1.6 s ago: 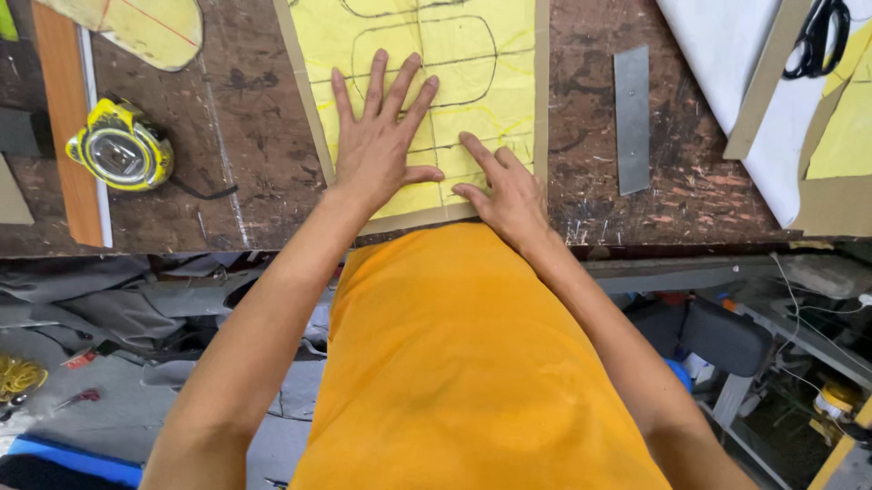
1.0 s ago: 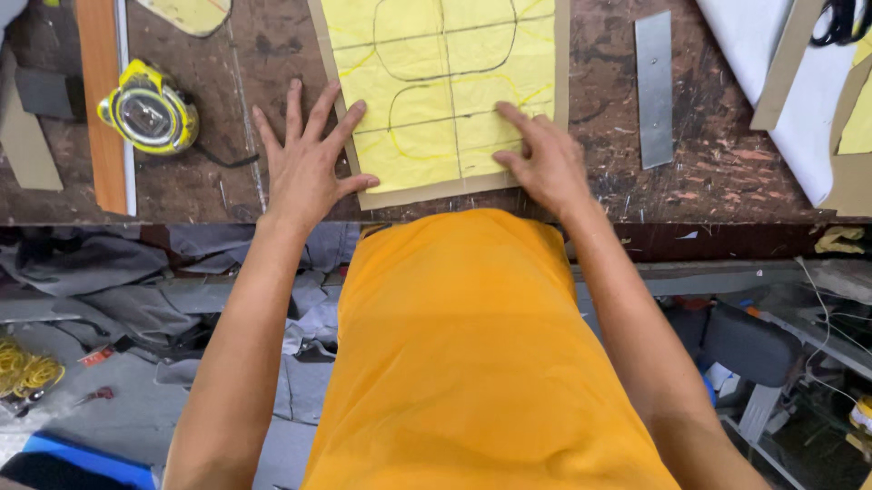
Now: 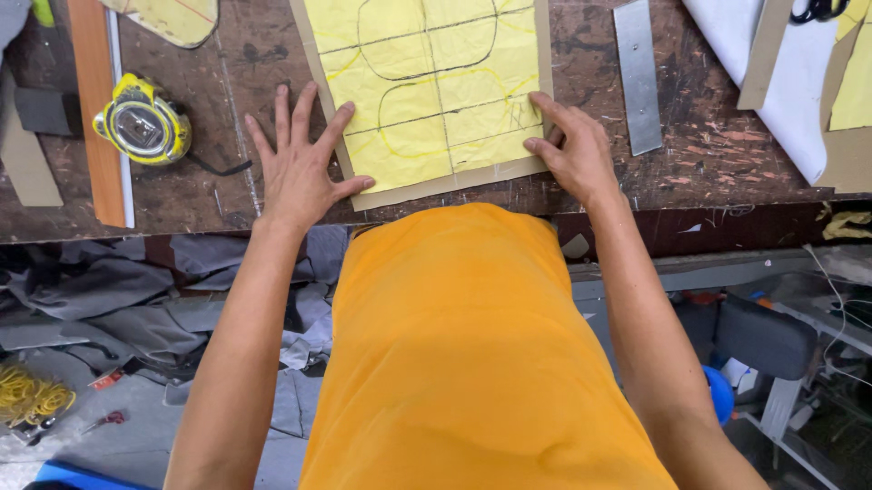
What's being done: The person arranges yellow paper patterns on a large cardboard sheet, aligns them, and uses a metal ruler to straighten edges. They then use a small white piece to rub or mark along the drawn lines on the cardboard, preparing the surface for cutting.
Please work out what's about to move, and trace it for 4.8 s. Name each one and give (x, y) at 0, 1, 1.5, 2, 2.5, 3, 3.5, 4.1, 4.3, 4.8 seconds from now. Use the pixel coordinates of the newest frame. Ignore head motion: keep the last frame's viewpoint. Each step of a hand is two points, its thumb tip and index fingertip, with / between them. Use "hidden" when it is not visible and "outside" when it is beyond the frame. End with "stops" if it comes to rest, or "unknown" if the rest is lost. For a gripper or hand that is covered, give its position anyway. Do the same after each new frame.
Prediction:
yellow paper pattern with drawn ovals: (425, 34) (425, 34) (422, 37) (425, 39) (430, 39) (433, 42) (443, 22) stops
left hand: (372, 191)/(352, 108) (434, 194)/(438, 113) (438, 191)/(437, 109) (418, 148)/(429, 118) (422, 146)/(426, 133) (412, 175)/(432, 146) (415, 163)/(442, 137) (385, 146)/(384, 95) (373, 144)/(371, 88) (369, 125)/(361, 74)
right hand: (529, 146)/(535, 94) (524, 151)/(534, 87) (493, 153)/(492, 137) (498, 116)/(499, 113) (504, 108)/(499, 99) (508, 164)/(486, 126) (538, 136)/(537, 98) (541, 140)/(546, 93) (542, 139)/(547, 91) (558, 129)/(568, 86)

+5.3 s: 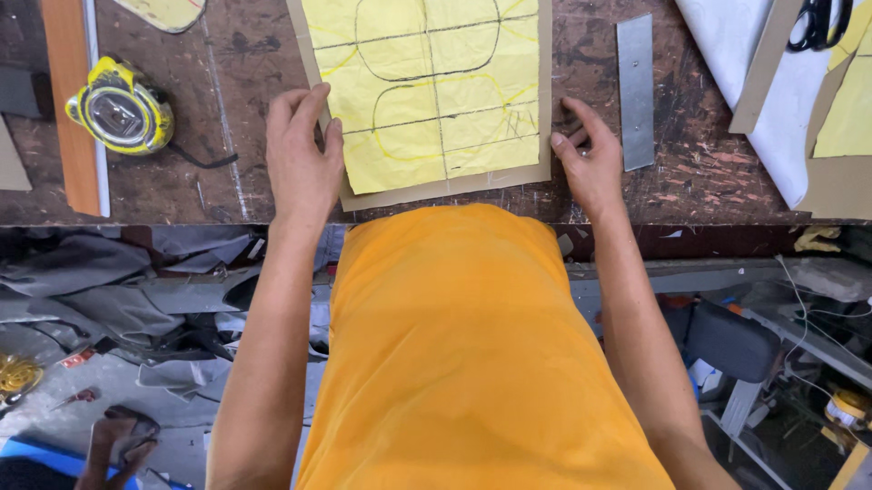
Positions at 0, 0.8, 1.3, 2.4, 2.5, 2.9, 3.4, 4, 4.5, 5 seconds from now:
yellow paper pattern with drawn ovals: (428, 35) (431, 77) (413, 76) (402, 56) (383, 102) (432, 77) (852, 116) outside outside outside
left hand: (336, 126)/(322, 86) (369, 121)/(355, 107) (346, 125)/(347, 91) (389, 119)/(389, 94) (399, 119)/(406, 90) (358, 81)/(351, 11) (637, 62)/outside outside outside outside
right hand: (554, 143)/(567, 101) (536, 128)/(545, 113) (497, 126)/(481, 122) (512, 143)/(553, 44) (510, 133)/(507, 97) (456, 104)/(463, 63) (715, 127)/(709, 73) outside outside outside

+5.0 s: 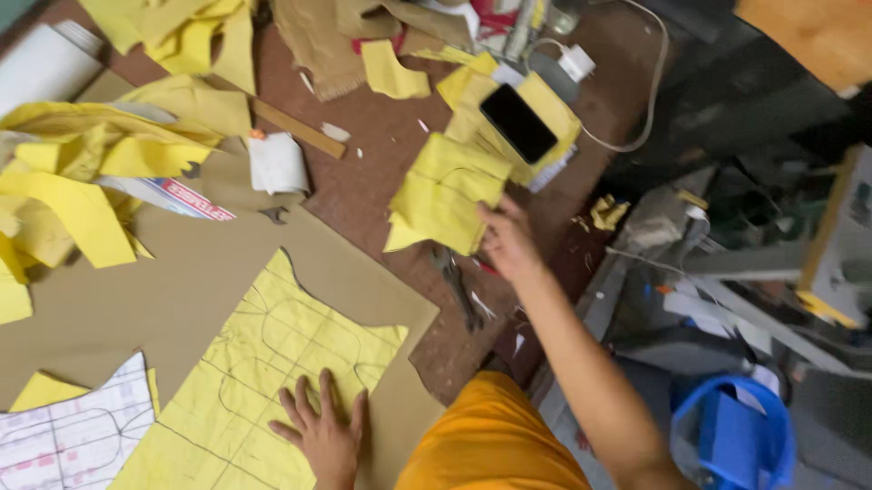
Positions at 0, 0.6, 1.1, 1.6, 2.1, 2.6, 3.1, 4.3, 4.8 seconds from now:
yellow paper pattern with drawn ovals: (447, 195) outside stops
black smartphone: (518, 122) (536, 109) (543, 117) (517, 86) hidden hidden hidden hidden hidden
left hand: (363, 398)/(324, 376) (388, 375)/(346, 355) (388, 364)/(348, 346) (389, 370)/(346, 355) (367, 354)/(322, 351) outside outside outside outside
right hand: (479, 209)/(476, 195) (523, 136)/(553, 91) (548, 150)/(572, 130) (524, 112)/(525, 116) (356, 147)/(367, 124) (299, 392)/(284, 393) outside outside outside

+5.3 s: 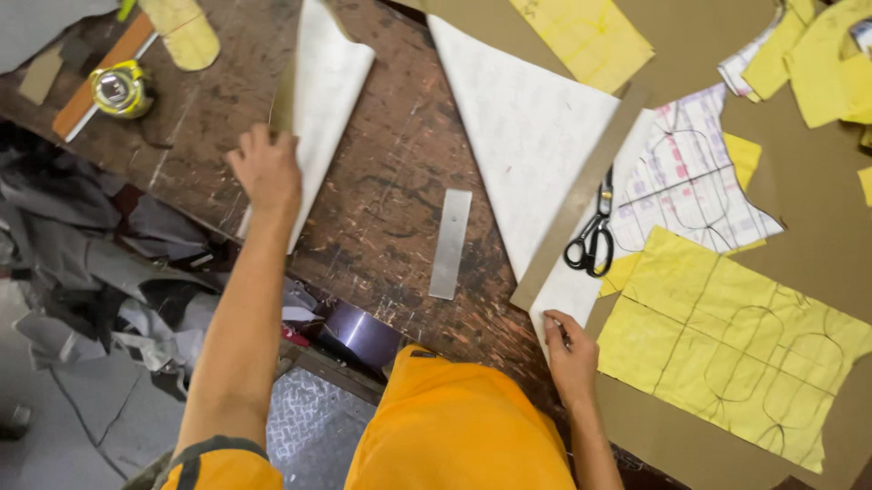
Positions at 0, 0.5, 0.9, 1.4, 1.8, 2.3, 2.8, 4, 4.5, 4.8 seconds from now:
tan cut panel with chalk grid: (316, 116) (385, 163) (423, 184) (395, 156) (323, 127) stops
left hand: (291, 142)/(287, 138) (301, 207)/(278, 174) (285, 183)/(278, 176) (227, 101)/(219, 72) (350, 257)/(365, 241) (410, 262)/(419, 250) (473, 239)/(482, 229) (572, 228)/(584, 202) (585, 230)/(591, 197) (573, 243)/(571, 205)
right hand: (549, 317)/(548, 309) (500, 277)/(511, 261) (419, 255)/(458, 230) (391, 274)/(410, 251) (477, 283)/(518, 274) (496, 277)/(516, 265) (732, 338)/(741, 331) (821, 262)/(825, 258) (824, 328)/(830, 322) (729, 275)/(765, 264)

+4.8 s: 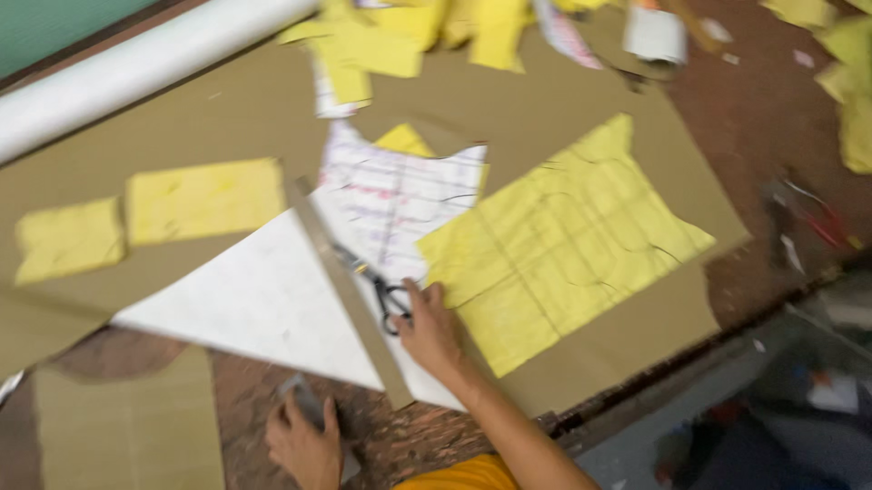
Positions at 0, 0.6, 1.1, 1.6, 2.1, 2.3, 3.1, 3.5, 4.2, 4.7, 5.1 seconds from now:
long tan strip: (347, 293) (311, 322) (336, 246) (376, 249) stops
black-handled scissors: (379, 289) (379, 289) (379, 289) (358, 320) (346, 309) (379, 289) stops
large tan sheet with white backing: (307, 170) (307, 170) (307, 170) (307, 170) (260, 268) (288, 268) (346, 257) (313, 338) (249, 374) (473, 113) (473, 113)
left hand: (325, 404)/(287, 392) (308, 441)/(276, 437) (298, 475)/(263, 471) (348, 415)/(321, 393) (341, 456)/(302, 431) (341, 486)/(301, 461) (358, 390)/(315, 372) (243, 483)/(235, 481) outside outside (384, 425)/(353, 394)
right hand: (392, 323)/(403, 284) (348, 355)/(342, 305) (388, 281)/(385, 245) (355, 344)/(376, 319) (350, 326)/(359, 305) (342, 372)/(358, 337) (391, 456)/(389, 443) (362, 388)/(353, 350) (378, 366)/(376, 343) (503, 355)/(509, 332) (544, 395)/(541, 374)

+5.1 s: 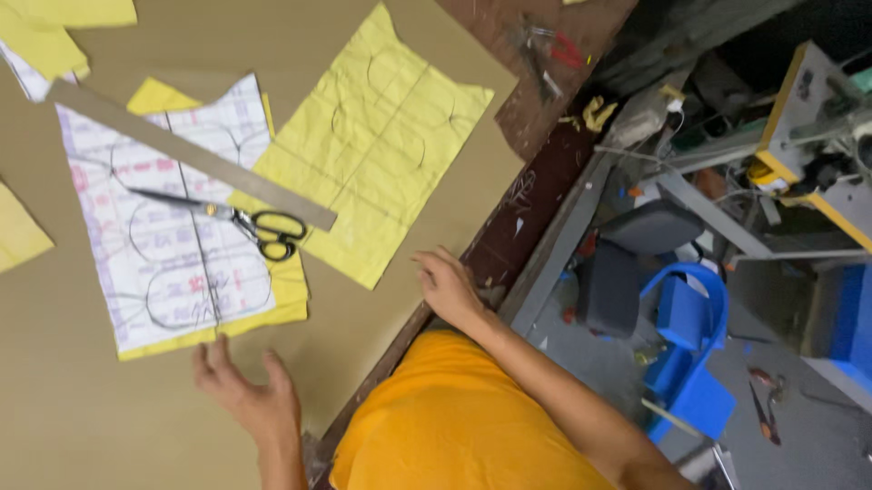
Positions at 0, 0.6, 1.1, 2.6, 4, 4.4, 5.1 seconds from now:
left hand: (269, 352)/(219, 335) (517, 116)/(484, 80) (517, 87)/(492, 59) (455, 261)/(437, 251) (500, 195)/(477, 185) (496, 206)/(474, 197) (503, 206)/(482, 193)
right hand: (422, 272)/(415, 255) (550, 67)/(548, 41) outside outside (569, 20)/outside outside outside

